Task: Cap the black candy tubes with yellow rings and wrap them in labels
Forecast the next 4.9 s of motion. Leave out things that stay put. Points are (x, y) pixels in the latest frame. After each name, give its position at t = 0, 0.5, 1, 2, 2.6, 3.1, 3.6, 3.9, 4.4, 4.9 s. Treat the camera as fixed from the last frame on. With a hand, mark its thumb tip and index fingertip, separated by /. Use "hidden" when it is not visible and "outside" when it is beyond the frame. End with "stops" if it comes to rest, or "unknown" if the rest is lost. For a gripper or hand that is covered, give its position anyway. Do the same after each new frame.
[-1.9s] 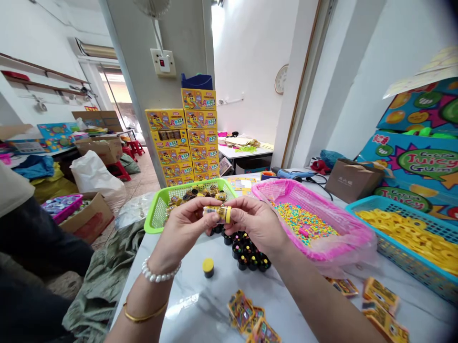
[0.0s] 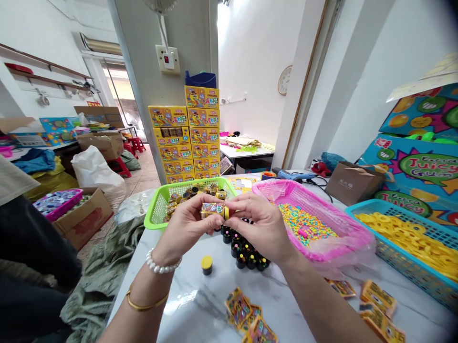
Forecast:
labelled candy tube with yellow cap: (215, 212) (211, 211) (214, 211) (215, 210) (217, 208) (217, 212) (213, 212) (215, 210) (221, 235) outside
left hand: (227, 217)/(223, 207) (223, 219)/(221, 207) (223, 219)/(221, 204) (224, 213)/(220, 202) (223, 210)/(220, 203) (222, 216)/(222, 206) (222, 212)/(225, 209) (224, 219)/(224, 207) (220, 217)/(225, 217) (162, 323)/(183, 329)
right hand: (229, 220)/(224, 208) (225, 221)/(221, 209) (225, 221)/(224, 211) (222, 222)/(225, 208) (226, 218)/(225, 206) (225, 223)/(227, 209) (230, 221)/(225, 213) (224, 224)/(225, 211) (227, 239)/(221, 217) (173, 342)/(173, 332)

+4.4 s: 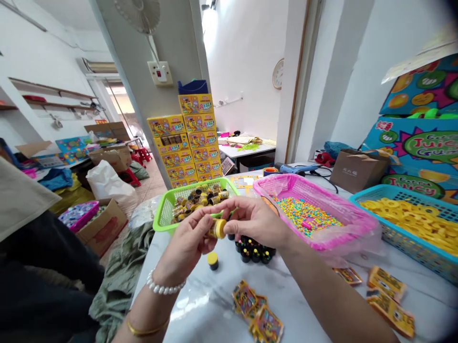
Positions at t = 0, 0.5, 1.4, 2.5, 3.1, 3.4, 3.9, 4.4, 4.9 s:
labelled candy tube with yellow cap: (217, 229) (182, 328) (214, 337) outside outside outside (216, 342) hidden hidden
left hand: (214, 212)/(222, 212) (171, 307)/(191, 313) (218, 340)/(218, 318) outside outside outside outside/(226, 342) (199, 207)/(189, 193) (227, 267)/(217, 255)
right hand: (221, 232)/(216, 212) (181, 322)/(182, 315) outside/(226, 314) outside outside outside (249, 342)/(239, 309) (288, 301)/(284, 296) (270, 312)/(273, 306)

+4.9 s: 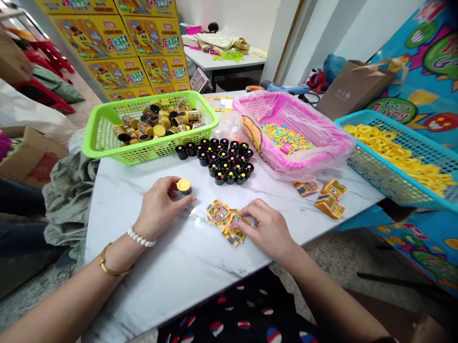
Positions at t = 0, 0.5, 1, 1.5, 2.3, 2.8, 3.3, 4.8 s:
black candy tube with yellow cap: (184, 188) (188, 227) (190, 228) (190, 228) (190, 228) (187, 232) (176, 251) (186, 286)
yellow printed label sleeve: (237, 226) (235, 229) (210, 253) (215, 275) (207, 270) (166, 268) (161, 258) (180, 290)
left hand: (194, 194)/(182, 184) (190, 235)/(185, 219) (207, 262)/(205, 267) (209, 281)/(212, 287) (206, 289)/(205, 279) (160, 266)/(167, 271) (155, 259)/(162, 263) (197, 300)/(195, 268)
right hand: (237, 223)/(240, 218) (243, 218)/(238, 217) (215, 242)/(223, 262) (218, 281)/(219, 287) (211, 263)/(212, 278) (192, 239)/(179, 222) (174, 255)/(173, 237) (199, 299)/(202, 272)

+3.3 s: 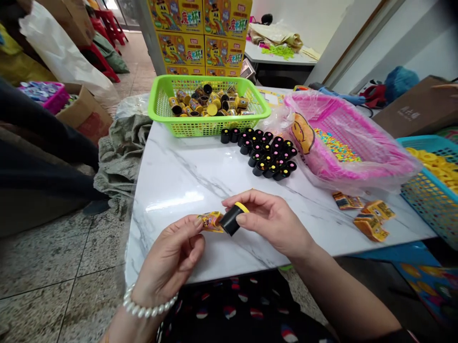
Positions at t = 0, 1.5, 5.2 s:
black candy tube with yellow cap: (233, 218) (231, 253) hidden
yellow printed label sleeve: (210, 222) (228, 254) hidden
left hand: (206, 221)/(207, 227) (241, 268)/(247, 238) (203, 96)/(191, 79)
right hand: (235, 220)/(228, 206) (242, 268)/(244, 246) unknown

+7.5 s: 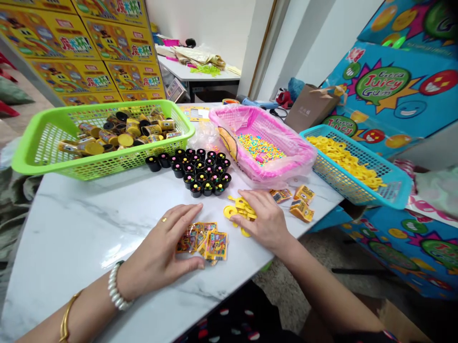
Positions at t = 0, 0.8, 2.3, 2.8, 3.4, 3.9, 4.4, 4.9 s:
handful of yellow rings: (240, 213) (237, 215) (246, 206) stops
black candy tube: (196, 190) (193, 193) (143, 240) (151, 243) (156, 238) (131, 233) (115, 217) (115, 217)
yellow ring cap: hidden hidden (150, 234) (150, 240) (154, 236) (129, 228) (109, 214) (109, 214)
left hand: (202, 257)/(204, 211) (198, 195)/(190, 189) (151, 235)/(154, 243) (158, 248)/(163, 225) (159, 245)/(167, 230) (139, 233)/(138, 223) (121, 221)/(90, 192) (201, 203)/(203, 193)
right hand: (234, 217)/(238, 193) (235, 219)/(232, 206) (153, 243)/(141, 239) (156, 240)/(158, 227) (148, 236)/(155, 241) (164, 217)/(169, 205) (208, 190)/(209, 184) (201, 196)/(203, 190)

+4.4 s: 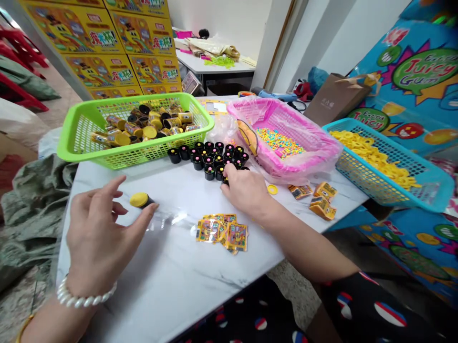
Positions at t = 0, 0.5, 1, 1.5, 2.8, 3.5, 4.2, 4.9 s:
black candy tube: (226, 179) (222, 186) (189, 211) (191, 215) (188, 217) (185, 219) (187, 217) (185, 221)
yellow ring cap: hidden hidden (247, 206) (205, 215) (190, 213) (188, 212) (189, 214) (190, 216)
left hand: (152, 206)/(125, 178) (221, 195)/(222, 184) (196, 217)/(193, 210) (192, 223)/(193, 212) (192, 225)/(187, 228) (191, 221)/(194, 225) (195, 222)/(195, 210) (190, 219)/(201, 214)
right hand: (228, 182)/(228, 176) (222, 188)/(223, 181) (243, 215)/(248, 206) (204, 215)/(202, 208) (182, 212)/(200, 211) (182, 214)/(199, 210) (191, 209)/(199, 213) (199, 204)/(198, 210)

